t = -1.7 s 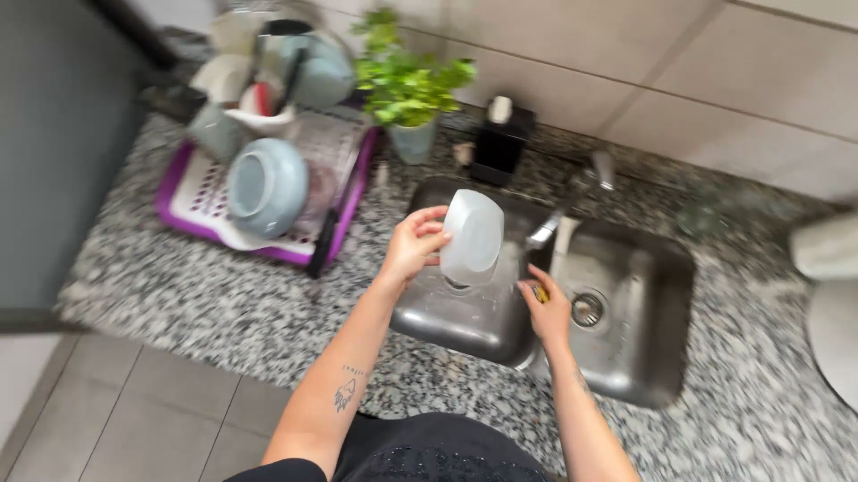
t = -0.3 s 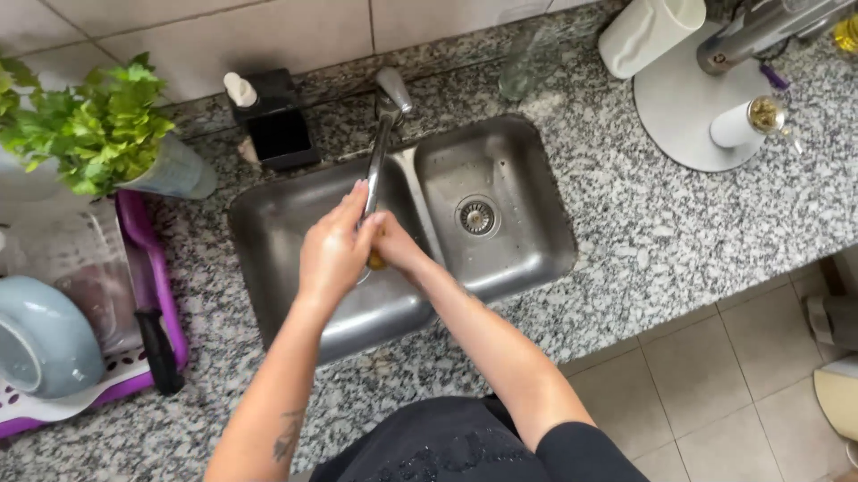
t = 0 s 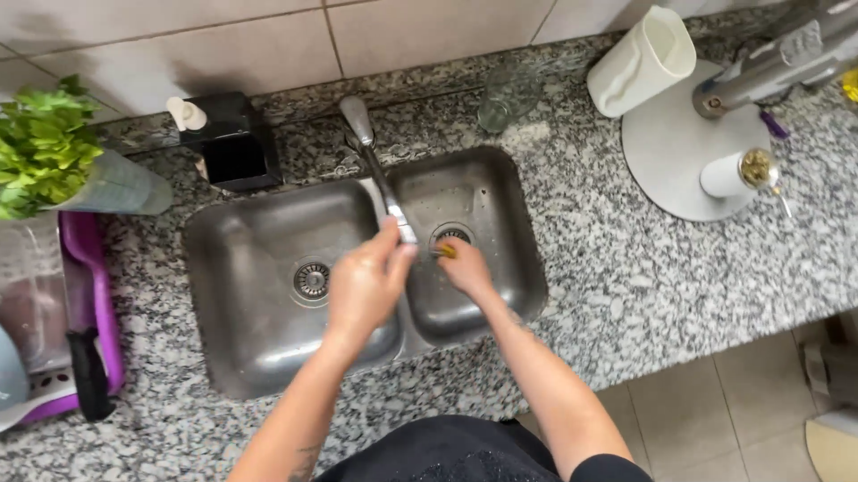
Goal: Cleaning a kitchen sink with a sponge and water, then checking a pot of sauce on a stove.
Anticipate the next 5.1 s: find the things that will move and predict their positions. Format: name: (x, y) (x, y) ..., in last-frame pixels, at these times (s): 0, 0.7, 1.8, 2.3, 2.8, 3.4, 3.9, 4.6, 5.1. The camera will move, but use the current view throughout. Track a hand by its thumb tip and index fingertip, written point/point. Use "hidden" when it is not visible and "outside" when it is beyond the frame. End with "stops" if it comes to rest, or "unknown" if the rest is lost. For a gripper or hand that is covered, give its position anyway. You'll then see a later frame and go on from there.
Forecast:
yellow sponge with steel wool scourer: (445, 249) (390, 245) (313, 214) (453, 197) (474, 178) (435, 201) (444, 200) (407, 199) (435, 176)
chrome faucet spout: (387, 195) (422, 177) stops
left hand: (410, 252)/(398, 226) (374, 278)/(367, 264) (189, 190)/(201, 161) (297, 349)/(305, 343) (297, 348)/(304, 345) (294, 349)/(302, 346) (292, 348)/(299, 345) stops
right hand: (435, 258)/(437, 244) (380, 238)/(382, 230) (312, 191)/(323, 191) (435, 205)/(444, 190) (469, 206)/(473, 185) (440, 209)/(433, 201) (444, 212)/(438, 203) (400, 201)/(406, 190) (428, 165)/(438, 161)

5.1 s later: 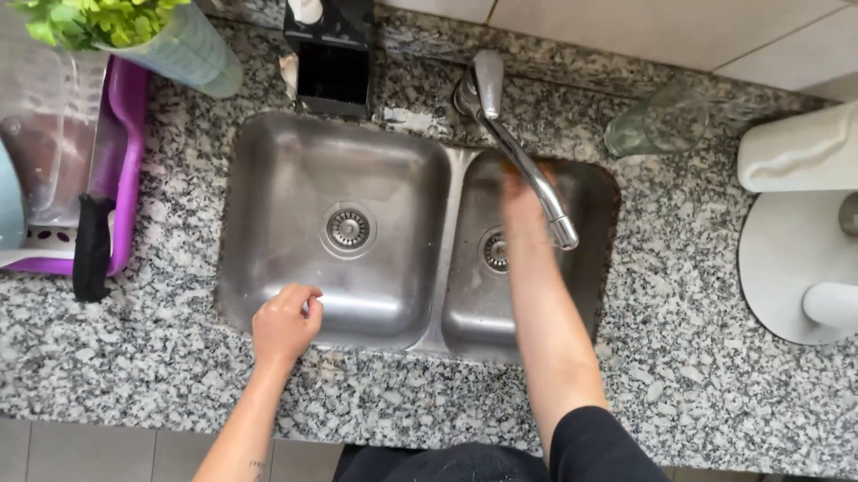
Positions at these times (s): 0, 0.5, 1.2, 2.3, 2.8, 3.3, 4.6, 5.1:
yellow sponge with steel wool scourer: (517, 171) (487, 167) (455, 227) (460, 246) (463, 298) (479, 323) (565, 249) (558, 182)
right hand: (516, 157)/(527, 157) (514, 157)/(519, 158) (446, 242)/(441, 230) (465, 235)/(458, 230) (459, 304)/(454, 294) (482, 332)/(480, 318) (558, 263)/(564, 255) (539, 199)/(540, 191)

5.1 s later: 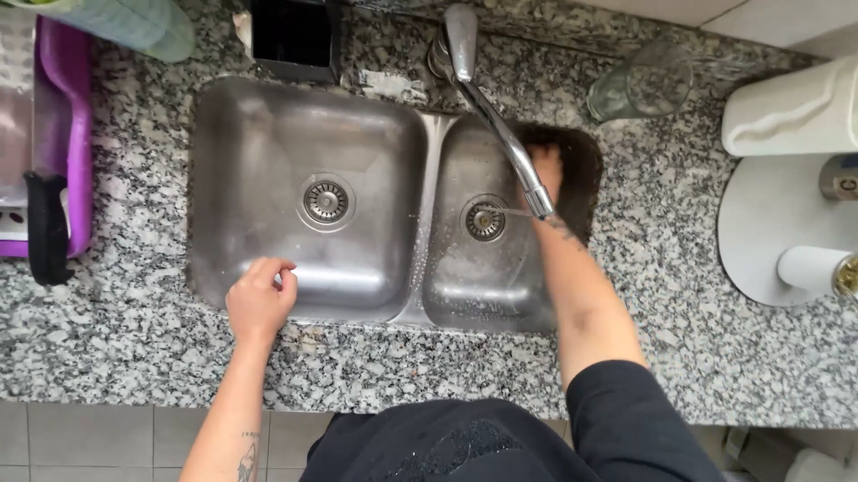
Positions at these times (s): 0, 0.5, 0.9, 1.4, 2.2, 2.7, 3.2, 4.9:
yellow sponge with steel wool scourer: (542, 145) (551, 149) (472, 284) (442, 189) (565, 145) (544, 153) (534, 166) (460, 135)
right hand: (522, 163)/(523, 155) (496, 205)/(498, 207) (464, 276)/(466, 276) (448, 197)/(442, 187) (545, 175)/(543, 173) (516, 149)/(527, 148) (535, 153)/(550, 156) (472, 158)/(481, 144)

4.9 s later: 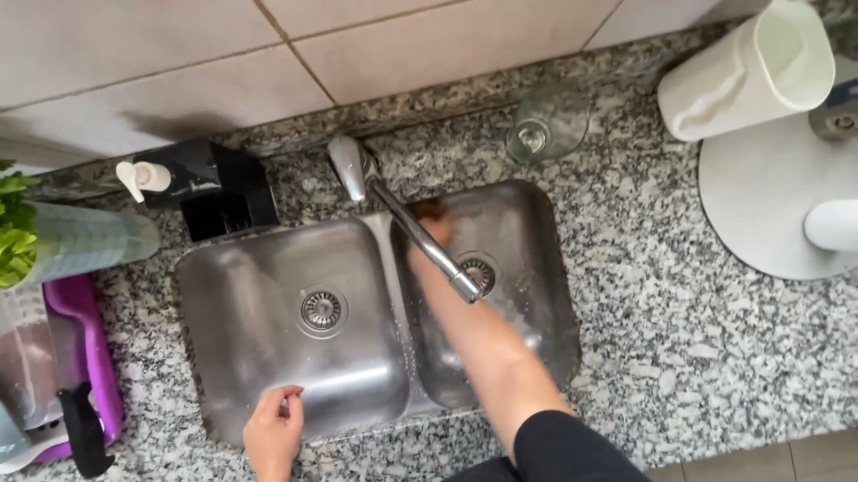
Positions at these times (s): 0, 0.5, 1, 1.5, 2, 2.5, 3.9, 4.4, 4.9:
yellow sponge with steel wool scourer: (429, 212) (426, 210) (438, 206) (456, 204) (444, 204) (415, 261) (429, 218) (414, 251) (424, 276)
right hand: (448, 228)/(452, 211) (431, 211)/(432, 221) (446, 214)/(441, 202) (463, 201)/(467, 198) (458, 203)/(454, 211) (414, 264)/(411, 257) (434, 226)/(433, 209) (424, 262)/(412, 251) (432, 284)/(421, 281)

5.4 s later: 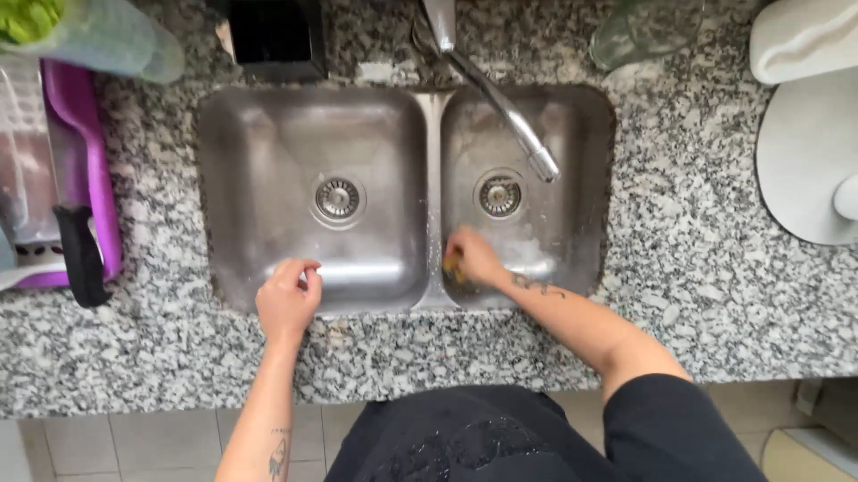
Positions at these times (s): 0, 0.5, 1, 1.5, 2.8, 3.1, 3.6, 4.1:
yellow sponge with steel wool scourer: (454, 266) (458, 274) (565, 121) (584, 117) (503, 266) (532, 246) (458, 228) (539, 206)
left hand: (310, 274)/(317, 274) (307, 276)/(315, 277) (302, 280)/(311, 279) (303, 277)/(311, 277) (302, 276)/(309, 277) (302, 275)/(309, 276) (315, 267)/(326, 265) (502, 215)/(492, 193)
right hand: (454, 251)/(451, 250) (462, 283)/(463, 279) (552, 155)/(553, 149) (576, 144)/(577, 142) (498, 266)/(502, 263) (523, 262)/(523, 261) (464, 234)/(458, 235) (549, 196)/(543, 176)

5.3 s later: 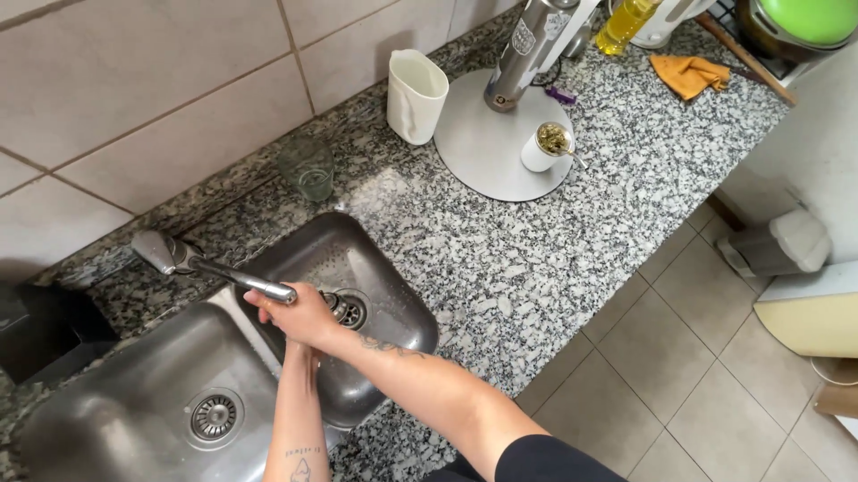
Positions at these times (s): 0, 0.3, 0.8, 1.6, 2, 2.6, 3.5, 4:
yellow sponge with steel wool scourer: hidden hidden hidden hidden hidden (281, 314) (335, 236) (290, 307)
metal drain strainer: hidden (309, 308) (311, 313) (341, 320) (340, 304) (215, 428) (194, 468) (192, 469)
left hand: (314, 264)/(329, 258) (290, 307)/(295, 305) (317, 294)/(313, 288) (273, 251)/(288, 244) (335, 269)/(348, 276) (233, 433)/(232, 431) (215, 481)/(217, 479) outside/(217, 479)
right hand: (248, 291)/(262, 314) (319, 284)/(324, 284) (325, 296)/(326, 304) (358, 300)/(359, 311) (359, 287)/(358, 299) (261, 311)/(265, 303) (327, 250)/(335, 232) (313, 309)/(295, 302)

